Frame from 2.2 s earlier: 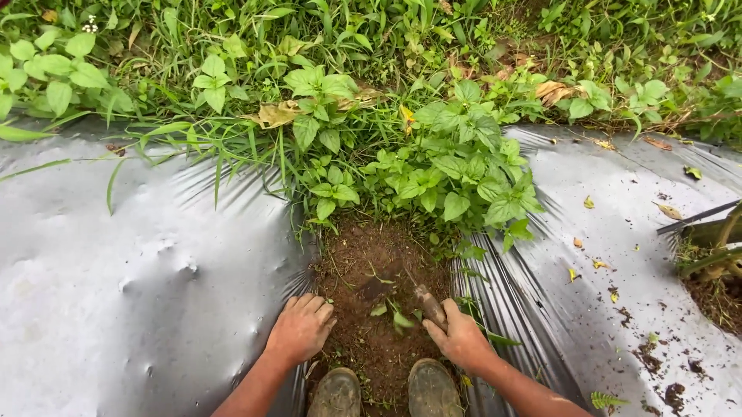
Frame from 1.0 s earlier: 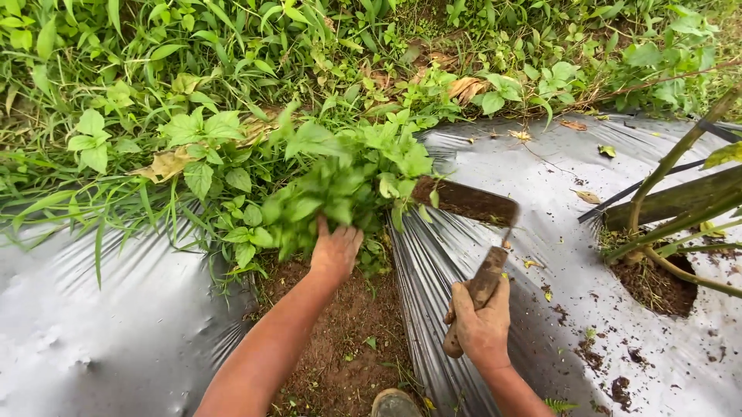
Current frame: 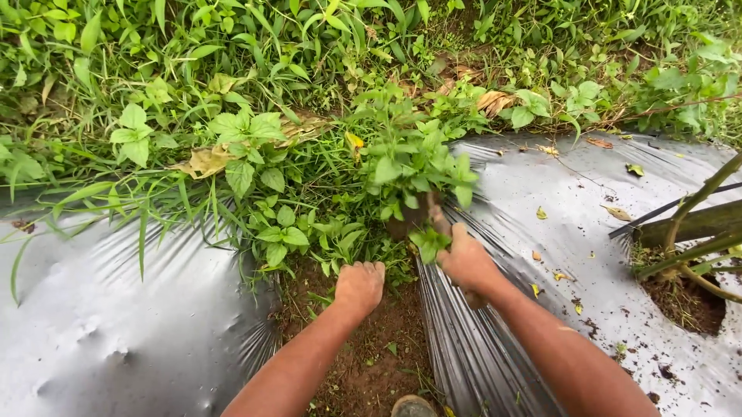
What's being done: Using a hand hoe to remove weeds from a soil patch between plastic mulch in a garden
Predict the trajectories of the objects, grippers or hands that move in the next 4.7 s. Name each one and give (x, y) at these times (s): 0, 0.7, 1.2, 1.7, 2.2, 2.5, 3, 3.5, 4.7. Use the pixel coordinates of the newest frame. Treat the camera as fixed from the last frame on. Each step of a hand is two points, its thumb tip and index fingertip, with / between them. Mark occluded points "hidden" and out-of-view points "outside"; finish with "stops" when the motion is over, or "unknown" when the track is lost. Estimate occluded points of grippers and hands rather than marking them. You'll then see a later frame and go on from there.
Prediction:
hand hoe with wooden handle: (436, 217) (432, 214) (452, 205) (435, 218) (451, 214) (449, 214) (435, 243) (453, 217) (437, 220)
bunch of leafy green weeds: (350, 249) (349, 253) (355, 253) (352, 256) (352, 262) (352, 263) (354, 266) (340, 278) (263, 299)
left hand: (373, 279)/(370, 276) (374, 283)/(371, 279) (373, 287)/(370, 284) (371, 290)/(368, 290) (368, 294)/(367, 295) (366, 295)/(365, 296) (365, 299)/(364, 301) (345, 304)/(340, 308) (270, 305)/(270, 302)
right hand: (434, 260)/(449, 251) (434, 257)/(446, 249) (436, 253)/(451, 247) (442, 263)/(452, 257) (442, 262)/(456, 255) (440, 262)/(457, 255) (444, 286)/(457, 275) (445, 268)/(463, 260) (427, 259)/(445, 257)

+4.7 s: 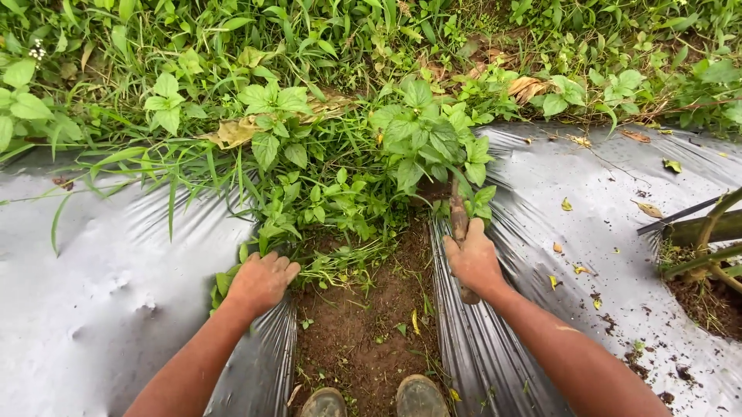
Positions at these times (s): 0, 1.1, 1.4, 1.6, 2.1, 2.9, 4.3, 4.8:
hand hoe with wooden handle: (456, 204) (415, 269) (415, 286) (407, 270) (407, 272) (405, 281) (388, 314) (390, 291)
left hand: (284, 276)/(285, 273) (269, 283)/(292, 274) (270, 281)/(292, 273) (271, 282)/(289, 276) (283, 282)/(287, 276) (273, 282)/(290, 273) stops
right hand: (442, 242)/(460, 241) (387, 271)/(395, 277) (385, 284)/(391, 290) (380, 266)/(386, 274) (372, 264)/(385, 279) (376, 287)/(383, 289) (363, 332)/(369, 332) (362, 304)/(367, 305)

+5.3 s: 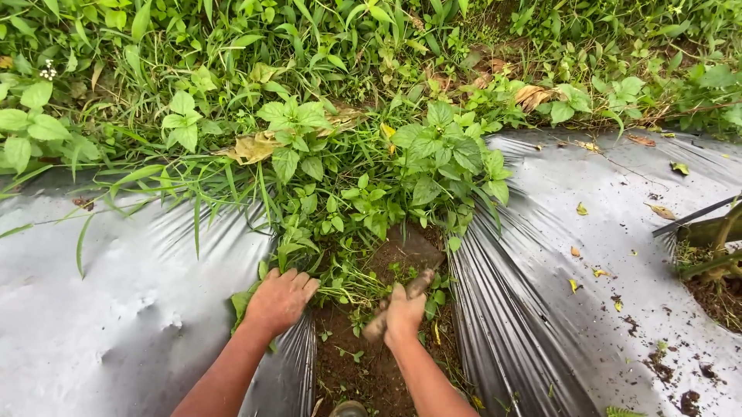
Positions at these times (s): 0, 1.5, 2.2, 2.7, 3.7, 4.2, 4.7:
hand hoe with wooden handle: (423, 277) (448, 275) (449, 324) (426, 295) (427, 298) (453, 258) (414, 312)
bunch of leafy green weeds: (297, 287) (299, 289) (302, 289) (299, 283) (295, 285) (300, 299) (336, 327)
left hand: (294, 293)/(311, 285) (297, 294)/(307, 287) (293, 290)/(311, 284) (301, 293)/(308, 284) (292, 290)/(308, 284) (304, 302)/(319, 295) (353, 351)/(362, 319)
right hand: (395, 291)/(397, 292) (436, 300)/(445, 307) (450, 355)/(455, 358) (455, 271)/(443, 263) (418, 317)/(434, 305) (432, 308)/(446, 301) (433, 369)/(432, 348)

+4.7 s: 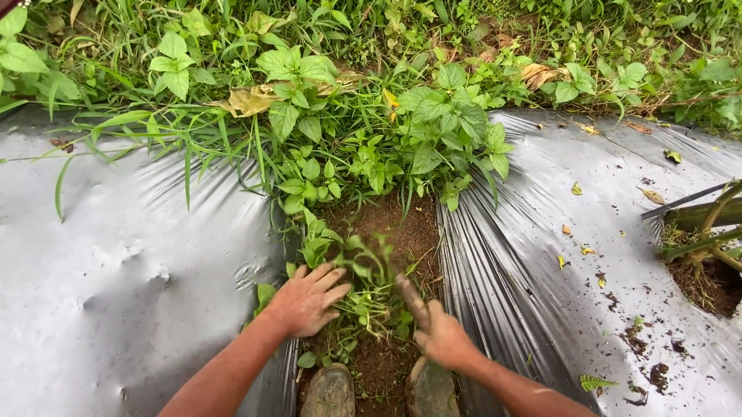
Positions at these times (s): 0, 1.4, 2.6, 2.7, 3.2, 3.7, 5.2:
hand hoe with wooden handle: (403, 281) (493, 246) (477, 242) (477, 244) (469, 252) (470, 250) (462, 253)
bunch of leafy green weeds: (325, 292) (327, 272) (315, 253) (321, 262) (314, 304) (307, 242) (358, 293)
left hand: (341, 316)/(351, 285) (317, 278)/(337, 270) (341, 266)/(346, 235) (330, 274)/(346, 257) (314, 342)/(345, 326) (328, 257)/(339, 226) (362, 301)/(385, 307)
right hand: (419, 335)/(419, 316) (482, 302)/(503, 293) (470, 296)/(486, 292) (470, 296)/(486, 292) (466, 306)/(481, 297) (466, 304)/(481, 297) (457, 311)/(477, 295)

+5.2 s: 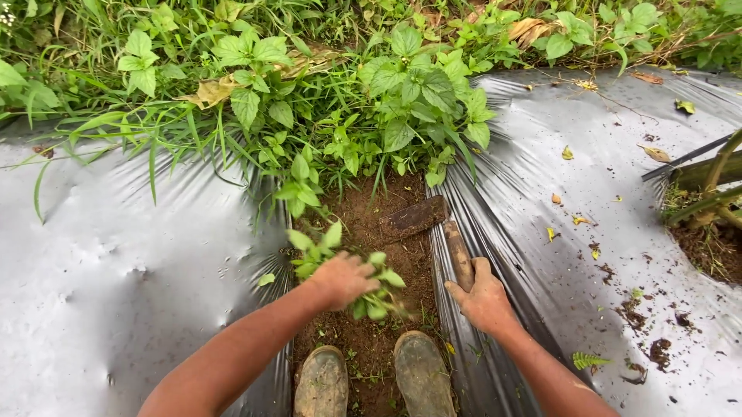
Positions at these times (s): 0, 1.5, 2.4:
bunch of leafy green weeds: (344, 276) (363, 302) (312, 283)
left hand: (347, 283)/(373, 288) (367, 330)/(394, 329) (320, 287)/(352, 273)

